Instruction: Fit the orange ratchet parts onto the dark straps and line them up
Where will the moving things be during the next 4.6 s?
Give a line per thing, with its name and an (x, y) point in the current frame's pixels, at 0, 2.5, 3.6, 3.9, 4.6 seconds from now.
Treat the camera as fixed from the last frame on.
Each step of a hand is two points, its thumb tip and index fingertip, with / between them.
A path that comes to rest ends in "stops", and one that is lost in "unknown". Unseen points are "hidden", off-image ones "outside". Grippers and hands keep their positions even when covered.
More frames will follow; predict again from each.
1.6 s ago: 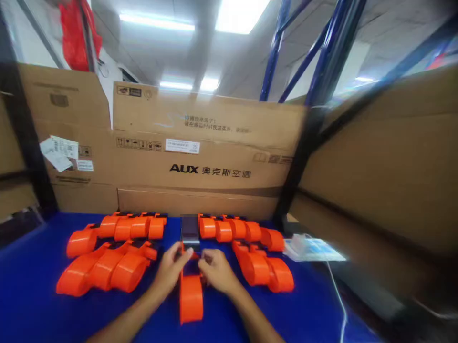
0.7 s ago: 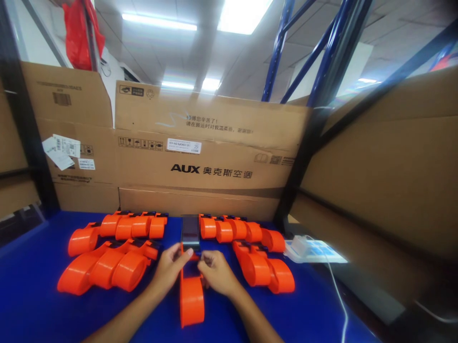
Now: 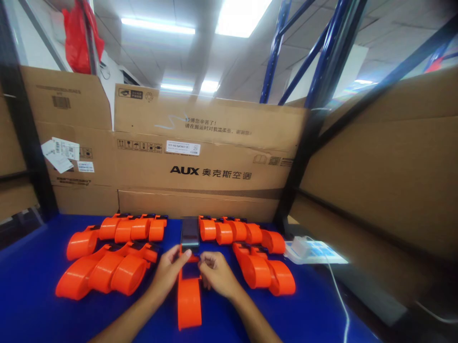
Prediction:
orange plastic ratchet part: (189, 294) (179, 290) (184, 300) (188, 299) (187, 304)
left hand: (190, 250)/(193, 249) (178, 242)/(178, 248) (186, 249)/(185, 252) (188, 251)/(187, 255) (191, 255)/(190, 256)
right hand: (200, 265)/(202, 270) (209, 272)/(208, 271) (203, 263)/(202, 254) (197, 260)/(195, 251) (196, 262)/(195, 263)

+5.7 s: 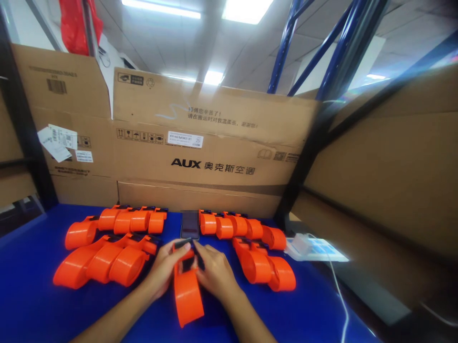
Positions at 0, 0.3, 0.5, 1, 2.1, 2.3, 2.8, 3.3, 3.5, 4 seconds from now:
orange plastic ratchet part: (188, 291) (186, 293) (185, 292) (185, 299) (182, 294) (182, 286) (181, 283) (180, 290) (179, 293) (182, 286)
left hand: (190, 245)/(191, 243) (191, 246)/(191, 245) (190, 246)/(190, 245) (190, 245)/(191, 249) (186, 240)/(189, 246) (181, 236)/(183, 243) (179, 235)/(180, 242) (183, 237)/(185, 243) (186, 240)/(187, 245) (189, 242)/(190, 237)
right hand: (198, 260)/(191, 240) (198, 262)/(190, 242) (198, 260)/(190, 241) (197, 258)/(193, 255) (193, 253)/(188, 240) (199, 244)/(197, 235) (200, 244)/(197, 242) (193, 243)/(191, 236) (193, 243)/(191, 241) (197, 238)/(196, 240)

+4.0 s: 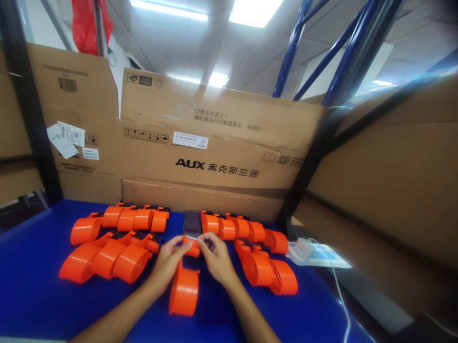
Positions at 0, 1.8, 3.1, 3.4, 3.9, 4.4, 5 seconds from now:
orange plastic ratchet part: (184, 285) (188, 259) (178, 220) stops
orange plastic ratchet part: (159, 222) (159, 222) hidden (159, 204) (189, 257) (200, 261) (191, 265)
left hand: (192, 242)/(193, 237) (176, 232)/(177, 223) unknown
right hand: (199, 238)/(198, 240) (192, 274)/(191, 239) (214, 236)/(207, 230) (215, 237)/(207, 232) (205, 238)/(199, 236) (208, 236)/(209, 245) (202, 240)/(200, 249)

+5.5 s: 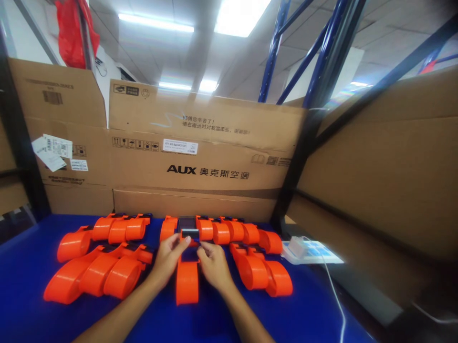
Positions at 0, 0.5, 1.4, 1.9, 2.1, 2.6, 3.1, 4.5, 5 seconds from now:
orange plastic ratchet part: (188, 276) (165, 275) (171, 280) (177, 281) (178, 282) (187, 294) stops
small shiny metal strip: (190, 231) (171, 222) (182, 229) (186, 233) (186, 233) (188, 239) stops
left hand: (189, 238)/(187, 243) (167, 228)/(168, 242) (176, 233)/(174, 243) (182, 237)/(179, 246) (183, 238)/(181, 246) (191, 246)/(192, 245) (190, 243)/(191, 248) (192, 245)/(192, 242) (186, 239)/(189, 244)
right hand: (199, 248)/(197, 256) (189, 260)/(189, 256) (194, 284)/(191, 282) (204, 280)/(197, 275) (207, 278)/(199, 271) (198, 254)/(197, 235) (196, 255)/(192, 238) (199, 261)/(192, 240) (196, 256)/(193, 239)

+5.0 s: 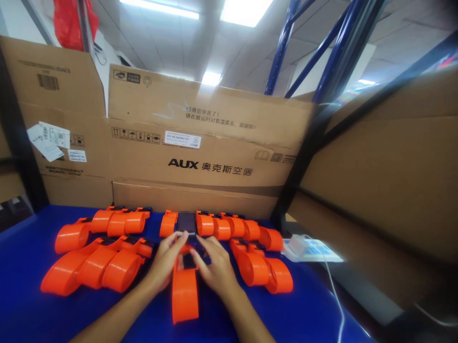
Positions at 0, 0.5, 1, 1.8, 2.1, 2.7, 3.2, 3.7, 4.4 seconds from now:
orange plastic ratchet part: (185, 289) (184, 292) (178, 284) (180, 291) (177, 276) (180, 279) (184, 294) (185, 290) (167, 270)
small shiny metal strip: (188, 234) (187, 236) (183, 232) (185, 236) (180, 227) (183, 230) (190, 238) (193, 236) hidden
left hand: (187, 235)/(190, 239) (189, 236)/(192, 240) (184, 231)/(186, 235) (189, 236)/(191, 240) (177, 225)/(181, 234) (182, 229)/(182, 237) (191, 240)/(193, 241) (191, 242)/(190, 236) (174, 226)/(173, 228)
right hand: (197, 251)/(194, 234) (198, 250)/(194, 238) (213, 243)/(211, 247) (197, 247)/(193, 232) (209, 239)/(207, 231) (207, 242)/(201, 237) (198, 239)/(195, 240) (201, 236)/(199, 238) (199, 244)/(198, 246)

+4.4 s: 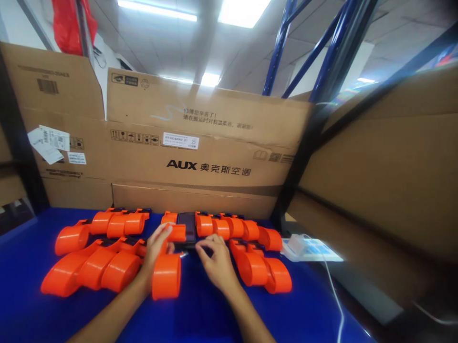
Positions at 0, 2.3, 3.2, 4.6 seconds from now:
orange plastic ratchet part: (167, 271) (153, 222) stops
orange plastic ratchet part: (135, 224) (135, 224) (168, 245) (186, 276)
left hand: (173, 226)/(172, 229) (135, 229)/(148, 205) (169, 258)/(187, 229) (187, 235)/(186, 228)
right hand: (199, 244)/(197, 246) (206, 240)/(200, 239) (202, 238)/(198, 230) (197, 245)/(195, 252)

